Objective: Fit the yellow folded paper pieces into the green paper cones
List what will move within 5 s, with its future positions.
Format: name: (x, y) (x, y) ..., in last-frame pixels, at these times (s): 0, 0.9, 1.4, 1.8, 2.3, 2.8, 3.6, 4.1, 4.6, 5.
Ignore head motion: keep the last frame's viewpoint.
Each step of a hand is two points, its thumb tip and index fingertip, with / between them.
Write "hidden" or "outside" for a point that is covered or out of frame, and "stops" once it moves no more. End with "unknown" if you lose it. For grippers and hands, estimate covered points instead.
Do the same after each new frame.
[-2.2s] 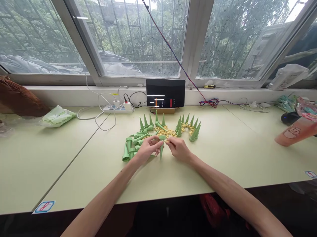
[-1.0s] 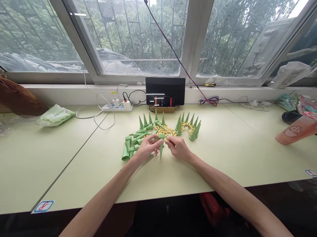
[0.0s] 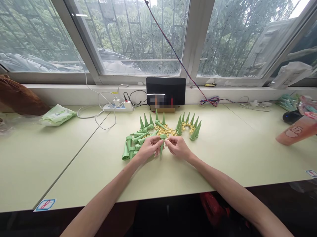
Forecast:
green cone: (162, 145) (161, 145) (161, 145) (162, 145) (162, 145) (162, 145) (165, 151) (164, 155) stops
left hand: (167, 141)/(161, 146) (164, 138)/(163, 134) (165, 139)/(165, 134) (166, 140)/(166, 135) (166, 141)/(165, 135) (164, 139)/(164, 134) (164, 141)/(164, 138) (171, 151)/(162, 156) (168, 150)/(170, 153) (168, 150)/(169, 154)
right hand: (165, 140)/(167, 148) (167, 138)/(166, 148) (166, 139)/(167, 147) (165, 138)/(166, 148) (165, 139)/(166, 149) (166, 137)/(167, 147) (173, 132)/(174, 139) (170, 135)/(167, 135) (162, 134)/(159, 134) (163, 134)/(161, 135)

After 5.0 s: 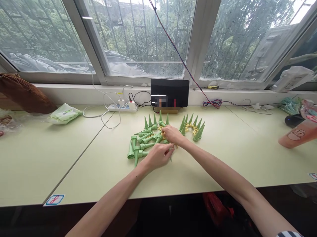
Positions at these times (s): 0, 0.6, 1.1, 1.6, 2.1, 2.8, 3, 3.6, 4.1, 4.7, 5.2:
green cone: (170, 157) (170, 157) (170, 157) (170, 157) (170, 157) (172, 148) (171, 148) (171, 145) stops
small yellow piece: hidden (164, 128) (171, 138) (169, 137) (169, 138) (176, 132) (176, 132) (176, 133) (175, 134) (173, 135) (170, 137)
left hand: (172, 150)/(173, 153) (172, 149)/(170, 155) (170, 142)/(169, 144) (168, 140)/(168, 139) (168, 140)/(168, 143) (168, 143)/(168, 138) (168, 143)/(169, 140) (165, 140)/(167, 139) (164, 137)/(164, 136) stops
right hand: (166, 134)/(164, 136) (166, 131)/(166, 135) (174, 140)/(172, 140) (171, 139)/(171, 140) (171, 140)/(169, 140) (177, 133)/(176, 136) (175, 134)/(175, 136) (175, 134)/(174, 136) (175, 135)/(174, 136) (173, 137)/(172, 138) (172, 138)/(171, 140)

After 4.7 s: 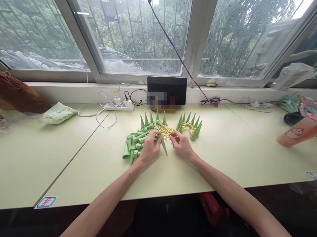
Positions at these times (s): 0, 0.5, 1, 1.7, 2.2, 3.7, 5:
left hand: (162, 138)/(162, 136) (162, 138)/(163, 135) (163, 139)/(163, 135) (165, 143)/(165, 136) stops
right hand: (170, 136)/(169, 138) (168, 138)/(167, 139) (167, 140)/(167, 140) (166, 140)/(166, 140) (167, 140)/(167, 139) (166, 140)/(166, 141) (168, 138)/(169, 145)

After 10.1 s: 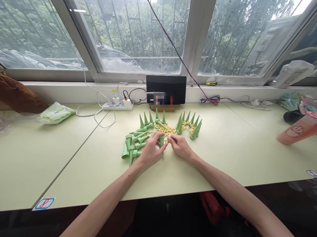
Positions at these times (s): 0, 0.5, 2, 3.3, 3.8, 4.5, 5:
left hand: (166, 143)/(166, 136) (166, 142)/(165, 135) (166, 144)/(167, 136) (166, 145)/(168, 138) (166, 145)/(169, 138) (166, 145)/(169, 139) (163, 136)/(163, 133)

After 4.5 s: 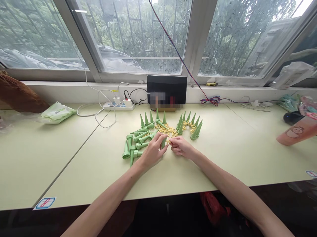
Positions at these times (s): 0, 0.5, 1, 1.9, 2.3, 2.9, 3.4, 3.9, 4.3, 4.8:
green cone: (163, 144) (165, 142) (168, 137) (186, 136) (188, 136) stops
left hand: (167, 145)/(170, 139) (164, 136)/(164, 133) (165, 136)/(163, 134) (168, 141)/(169, 140) (169, 142)/(170, 142) (169, 143)/(170, 143) (170, 143)/(171, 143) (170, 143)/(171, 143) (172, 151)/(170, 156) (171, 153)/(169, 158)
right hand: (168, 138)/(174, 144) (170, 134)/(171, 141) (169, 138)/(170, 136) (186, 129)/(188, 131) (191, 130)/(190, 134) (192, 129)/(191, 133) (191, 128)/(191, 132) (189, 128)/(189, 125) (170, 135)/(170, 136) (167, 128)/(166, 130)

